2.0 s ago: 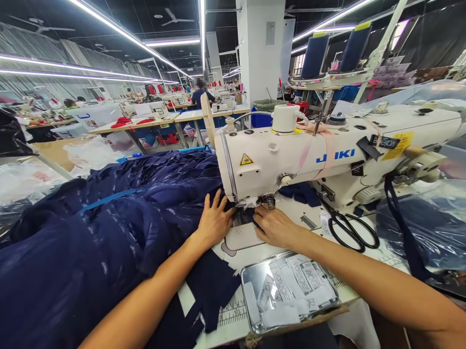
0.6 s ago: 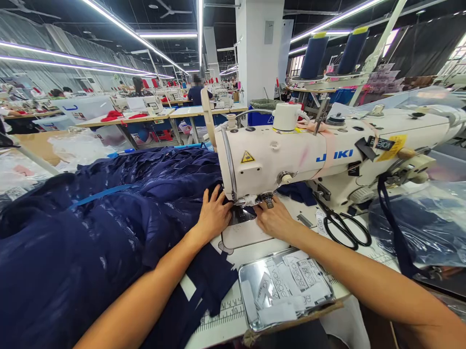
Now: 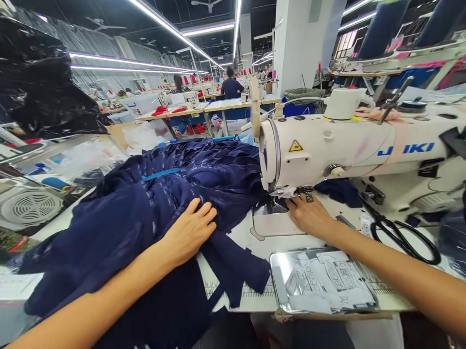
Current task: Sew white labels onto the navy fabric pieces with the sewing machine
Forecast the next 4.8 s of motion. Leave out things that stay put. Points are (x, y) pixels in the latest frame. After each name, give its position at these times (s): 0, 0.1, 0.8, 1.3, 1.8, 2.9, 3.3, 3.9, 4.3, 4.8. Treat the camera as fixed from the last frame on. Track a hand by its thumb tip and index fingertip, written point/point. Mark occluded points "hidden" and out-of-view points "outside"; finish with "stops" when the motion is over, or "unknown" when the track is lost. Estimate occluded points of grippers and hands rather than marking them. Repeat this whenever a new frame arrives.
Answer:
pile of navy garments: (149, 213) (143, 215) (128, 249) (154, 201) (164, 193) stops
navy fabric piece: (255, 196) (255, 196) (244, 184) (247, 180) hidden hidden hidden hidden hidden hidden
navy fabric piece: (240, 262) (240, 262) (228, 280) (236, 242) (248, 260) (257, 220) (256, 221) (259, 220) (261, 224) (255, 205)
white label: hidden hidden hidden hidden hidden (285, 241) (280, 223) (277, 227) (275, 228) (281, 211)
left hand: (204, 227)/(208, 231) (199, 231)/(201, 238) (214, 283)/(218, 288) (221, 225)/(228, 219) (251, 255)/(254, 257) (292, 230)/(287, 233) (291, 228)/(283, 235) (288, 232)/(285, 231) (286, 232)/(281, 231) (276, 213)/(276, 218)
right hand: (292, 208)/(287, 201) (294, 210)/(288, 207) (212, 203)/(217, 187) (228, 194)/(231, 183) (305, 245)/(305, 249) (294, 232)/(284, 227) (285, 220)/(279, 211) (283, 223)/(288, 226) (283, 224)/(283, 222) (346, 190)/(342, 188)

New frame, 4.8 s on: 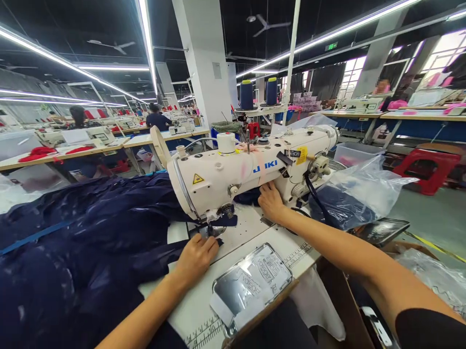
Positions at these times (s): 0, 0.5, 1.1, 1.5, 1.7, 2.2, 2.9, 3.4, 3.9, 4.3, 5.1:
navy fabric piece: (197, 242) (184, 259) (182, 260) (190, 254) (190, 255) (183, 258) (187, 257) (189, 257) (190, 255) (191, 251) (199, 236)
white label: (216, 239) (211, 251) (208, 250) hidden hidden hidden hidden hidden hidden hidden hidden
small navy fabric scrap: (262, 195) (224, 239) (219, 240) (217, 243) (217, 244) (216, 242) (216, 240) (217, 239) (218, 238) (218, 235) hidden
left hand: (210, 244)/(214, 249) (207, 258)/(208, 262) (204, 256)/(206, 258) (210, 252)/(213, 248) (211, 252)/(214, 247) (210, 254)/(210, 257) (212, 254)/(217, 259) (212, 254)/(219, 255) (213, 248)/(219, 250) (211, 246)/(218, 247) (197, 250)/(204, 235)
right hand: (263, 200)/(261, 200) (232, 228)/(226, 232) (221, 237)/(223, 241) (220, 239)/(224, 245) (220, 240)/(223, 246) (222, 247)/(218, 251) (227, 237)/(217, 237) (228, 235)/(215, 236) (227, 232)/(215, 233) (225, 229)/(214, 230) (220, 242)/(213, 239)

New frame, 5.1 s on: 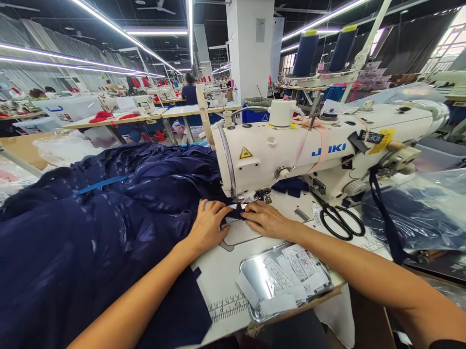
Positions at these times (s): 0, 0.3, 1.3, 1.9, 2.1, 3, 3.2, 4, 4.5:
navy fabric piece: (227, 211) (230, 210) (232, 210) (231, 211) (232, 212) (232, 207) (232, 207) (237, 208) (237, 207)
left hand: (225, 224)/(232, 212) (230, 220)/(235, 216) (237, 217)/(237, 221) (229, 223)/(240, 221) (229, 223)/(240, 221) (224, 217)/(238, 217) (223, 214)/(237, 214) (228, 211)/(233, 206) (228, 210)/(232, 205)
right hand: (247, 222)/(240, 217) (250, 220)/(240, 218) (250, 218)/(242, 220) (250, 221)/(243, 222) (250, 221)/(243, 222) (248, 225)/(241, 214) (248, 226)/(241, 212) (259, 224)/(256, 215) (256, 219)/(254, 220)

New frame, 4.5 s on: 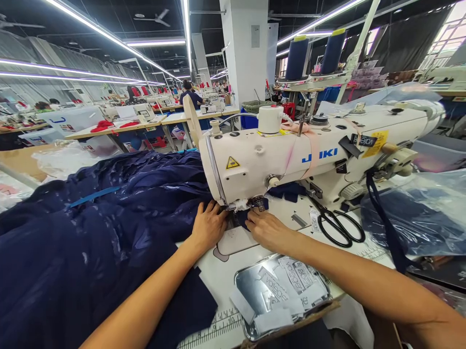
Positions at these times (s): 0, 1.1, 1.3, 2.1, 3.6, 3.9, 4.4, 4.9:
navy fabric piece: (233, 215) (230, 216) (218, 210) hidden hidden hidden hidden hidden
navy fabric piece: hidden (203, 294) (203, 294) (249, 228) (233, 247) (232, 257) stops
white label: hidden hidden hidden hidden (247, 258) (242, 250) (240, 250) (232, 244)
left hand: (223, 219)/(228, 213) (224, 215)/(225, 213) (215, 227)/(216, 230) unknown
right hand: (252, 227)/(250, 228) (252, 222)/(249, 221) (256, 218)/(254, 216) (251, 225)/(254, 220) (255, 245)/(261, 246) (245, 237)/(251, 238) (245, 238)/(251, 239) (259, 230)/(266, 241)

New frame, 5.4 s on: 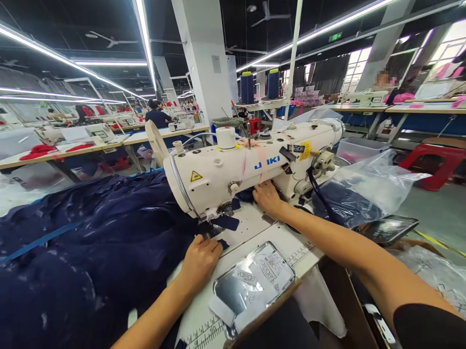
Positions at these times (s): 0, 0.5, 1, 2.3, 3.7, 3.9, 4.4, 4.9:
small navy fabric scrap: (226, 222) (226, 222) (224, 233) (211, 242) (210, 238) (210, 239) (213, 237) (211, 232)
left hand: (218, 246)/(217, 254) (210, 251)/(210, 255) (209, 250)/(210, 258) (214, 248)/(216, 251) (216, 248)/(220, 251) (217, 246)/(221, 249) (217, 242)/(221, 244) (212, 252)/(218, 238)
right hand: (259, 193)/(257, 194) (244, 215)/(246, 220) (234, 246)/(237, 235) (221, 238)/(224, 245) (229, 233)/(216, 233) (229, 232)/(216, 232) (225, 229)/(215, 229) (226, 230)/(216, 228)

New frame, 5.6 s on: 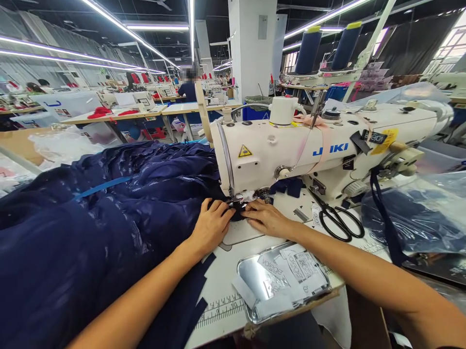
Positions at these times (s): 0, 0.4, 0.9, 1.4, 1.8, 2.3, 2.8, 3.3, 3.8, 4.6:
navy fabric piece: (234, 210) (236, 208) (237, 209) (236, 208) (236, 207) (237, 209) (237, 207) (237, 207) (234, 209) (210, 205)
left hand: (227, 219)/(237, 212) (236, 217)/(240, 218) (233, 225)/(242, 221) (231, 226)/(241, 221) (227, 221)/(239, 216) (228, 215)/(235, 211) (226, 212)/(231, 205) (226, 211)/(232, 204) (228, 208)/(232, 201) (188, 219)/(198, 216)
right hand: (249, 220)/(240, 217) (250, 218)/(242, 220) (250, 222)/(243, 221) (250, 222)/(243, 220) (246, 226)/(241, 216) (247, 222)/(241, 206) (250, 224)/(251, 214) (246, 226)/(250, 220) (241, 228)/(246, 217) (257, 213)/(252, 206)

